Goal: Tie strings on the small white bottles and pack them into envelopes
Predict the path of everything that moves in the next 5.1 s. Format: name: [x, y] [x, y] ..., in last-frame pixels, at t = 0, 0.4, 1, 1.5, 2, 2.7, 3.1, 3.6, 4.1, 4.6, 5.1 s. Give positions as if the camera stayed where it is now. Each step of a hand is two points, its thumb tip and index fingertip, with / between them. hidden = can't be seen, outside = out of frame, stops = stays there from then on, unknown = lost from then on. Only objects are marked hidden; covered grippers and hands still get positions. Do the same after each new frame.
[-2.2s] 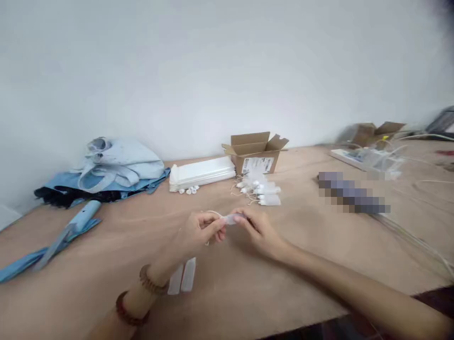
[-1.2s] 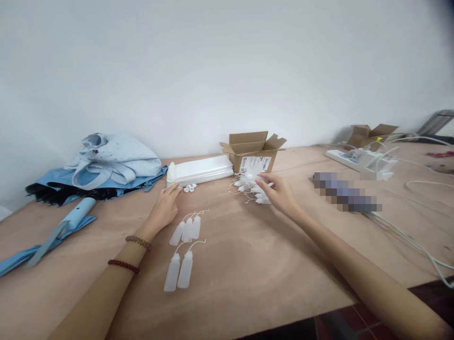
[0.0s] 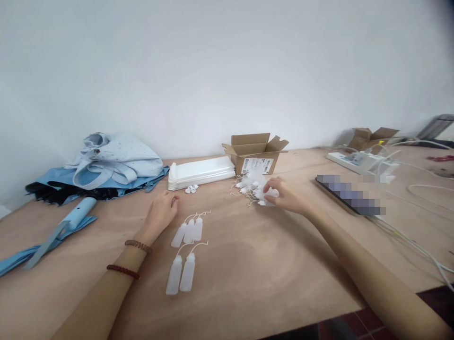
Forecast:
small white bottle with string: [188, 273] [188, 273] [188, 273] [190, 273] [206, 264] [216, 223] [218, 222] [220, 215] [222, 214] stops
small white bottle cap: hidden [174, 201] [177, 200] [189, 198] [196, 200] [214, 210] [217, 215] stops
left hand: [175, 199]/[179, 200] [174, 201]/[176, 198] [177, 202]/[179, 196] [190, 200]/[192, 194] [198, 202]/[198, 197] [216, 211]/[216, 203] [219, 216]/[220, 209] [217, 213]/[216, 207] [219, 214]/[216, 210] [218, 213]/[216, 212] [219, 214]/[219, 215]
right hand: [268, 195]/[265, 194] [249, 205]/[248, 208] [224, 242]/[219, 226] [191, 301]/[183, 273] [202, 285]/[202, 270] [219, 237]/[214, 240] [222, 236]/[213, 238] [228, 220]/[226, 226] [229, 214]/[226, 213] [227, 214]/[224, 215] [227, 210]/[226, 214]

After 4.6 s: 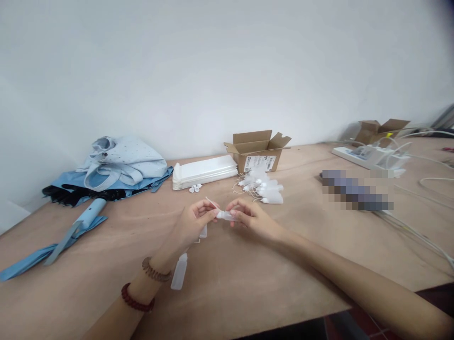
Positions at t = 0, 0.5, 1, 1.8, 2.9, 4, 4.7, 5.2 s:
small white bottle with string: [226, 216] [228, 214] [229, 216] [229, 215] [230, 212] [230, 218] [256, 176] [260, 176]
left hand: [221, 211]/[220, 210] [222, 212]/[223, 213] [223, 214]/[225, 218] [223, 213]/[225, 222] [221, 210]/[224, 220] [225, 219]/[227, 223] [187, 197]/[194, 190] [186, 198]/[197, 192]
right hand: [230, 212]/[227, 214] [230, 208]/[229, 212] [231, 209]/[233, 213] [232, 207]/[231, 209] [233, 214]/[226, 212] [232, 210]/[236, 225] [259, 183]/[256, 181] [267, 181]/[263, 178]

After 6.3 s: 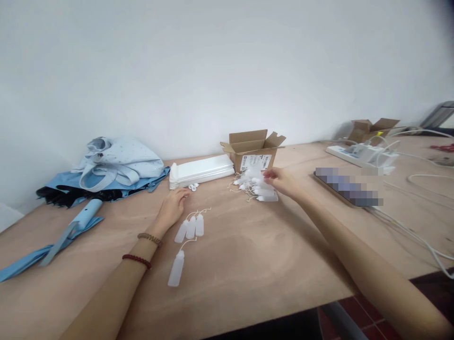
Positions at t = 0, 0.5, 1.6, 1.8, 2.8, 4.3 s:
small white bottle with string: [199, 225] [199, 225] [203, 221] [213, 217] [220, 215] [229, 211]
small white bottle cap: hidden [184, 195] [191, 196] [195, 198] [213, 209] [219, 208]
left hand: [183, 197]/[192, 195] [184, 196]/[189, 192] [195, 196]/[192, 194] [198, 198]/[196, 196] [215, 210]/[218, 207] [218, 209]/[221, 212]
right hand: [268, 180]/[264, 177] [267, 179]/[263, 177] [203, 232]/[200, 232] [212, 228]/[209, 227] [232, 230]/[226, 231] [236, 208]/[235, 212]

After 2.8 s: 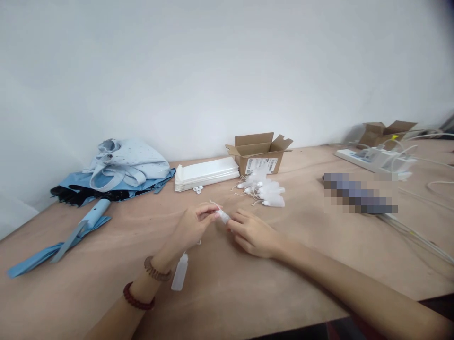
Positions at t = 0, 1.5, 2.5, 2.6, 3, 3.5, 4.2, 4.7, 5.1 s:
small white bottle with string: [224, 218] [233, 215] [232, 211] [233, 213] [234, 210] [232, 213] [230, 216] [239, 199] [264, 176]
small white bottle cap: [218, 212] [223, 212] [221, 213] [221, 213] [224, 211] [221, 213] [222, 215] [231, 195] hidden
left hand: [219, 214]/[223, 210] [223, 213]/[225, 216] [221, 208]/[223, 224] [221, 209]/[223, 223] [223, 212]/[227, 217] [222, 217]/[226, 215] [222, 218]/[225, 217] [197, 199]/[200, 199] [194, 198]/[204, 191]
right hand: [236, 234]/[230, 235] [241, 212]/[240, 216] [233, 213]/[231, 210] [233, 214]/[231, 214] [234, 211]/[232, 215] [233, 212]/[234, 222] [233, 212]/[244, 227] [243, 194]/[251, 211] [265, 175]/[264, 181]

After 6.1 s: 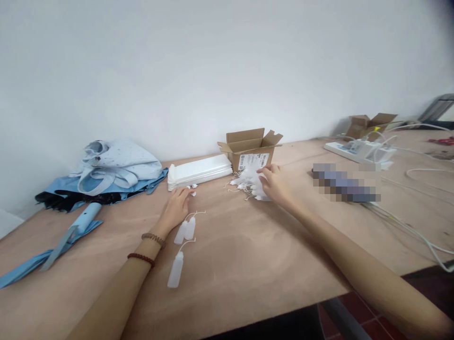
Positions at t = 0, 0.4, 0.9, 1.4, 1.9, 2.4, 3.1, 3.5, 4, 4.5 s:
small white bottle with string: [190, 229] [190, 229] [190, 229] [191, 230] [208, 221] [213, 214] [212, 214] [214, 209] [219, 209] [221, 208]
small white bottle cap: [193, 194] [193, 194] [188, 199] [188, 198] [184, 196] [194, 198] [205, 205] [206, 203] [208, 209] [211, 207]
left hand: [187, 199]/[196, 193] [188, 199]/[197, 190] [188, 197]/[194, 196] [187, 198]/[192, 195] [188, 197]/[188, 195] [204, 201]/[199, 195] [209, 211]/[212, 198] [207, 206]/[212, 198] [211, 210]/[215, 205] [213, 205]/[216, 211]
right hand: [261, 177]/[255, 174] [243, 192]/[236, 188] [200, 238]/[192, 228] [195, 237]/[186, 234] [204, 232]/[203, 234] [217, 228]/[215, 228] [218, 230]/[215, 231] [219, 220]/[219, 222] [227, 207]/[227, 210] [226, 201]/[228, 208]

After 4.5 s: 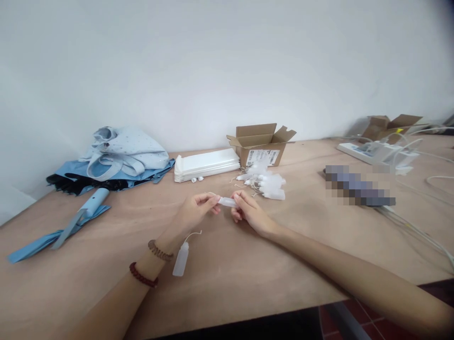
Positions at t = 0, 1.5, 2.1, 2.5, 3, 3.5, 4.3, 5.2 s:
small white bottle with string: [227, 202] [225, 202] [230, 203] [228, 202] [236, 202] [268, 170] hidden hidden
small white bottle with string: [181, 260] [181, 260] [181, 260] [181, 260] [181, 260] [181, 260] [181, 260] [195, 256]
small white bottle cap: [219, 199] hidden [222, 205] [220, 203] [228, 203] hidden hidden hidden
small white bottle cap: hidden hidden hidden hidden hidden hidden [189, 190] [196, 182]
left hand: [220, 198]/[223, 204] [221, 199]/[222, 213] [226, 207]/[229, 212] [224, 199]/[225, 217] [231, 206]/[232, 208] [192, 183]/[190, 173] [190, 190]/[192, 187] [196, 186]/[201, 184]
right hand: [234, 194]/[235, 202] [232, 199]/[236, 211] [235, 195]/[243, 212] [234, 197]/[239, 214] [239, 189]/[251, 206] [265, 169]/[264, 168] [245, 191]/[240, 183] [194, 279]/[189, 259]

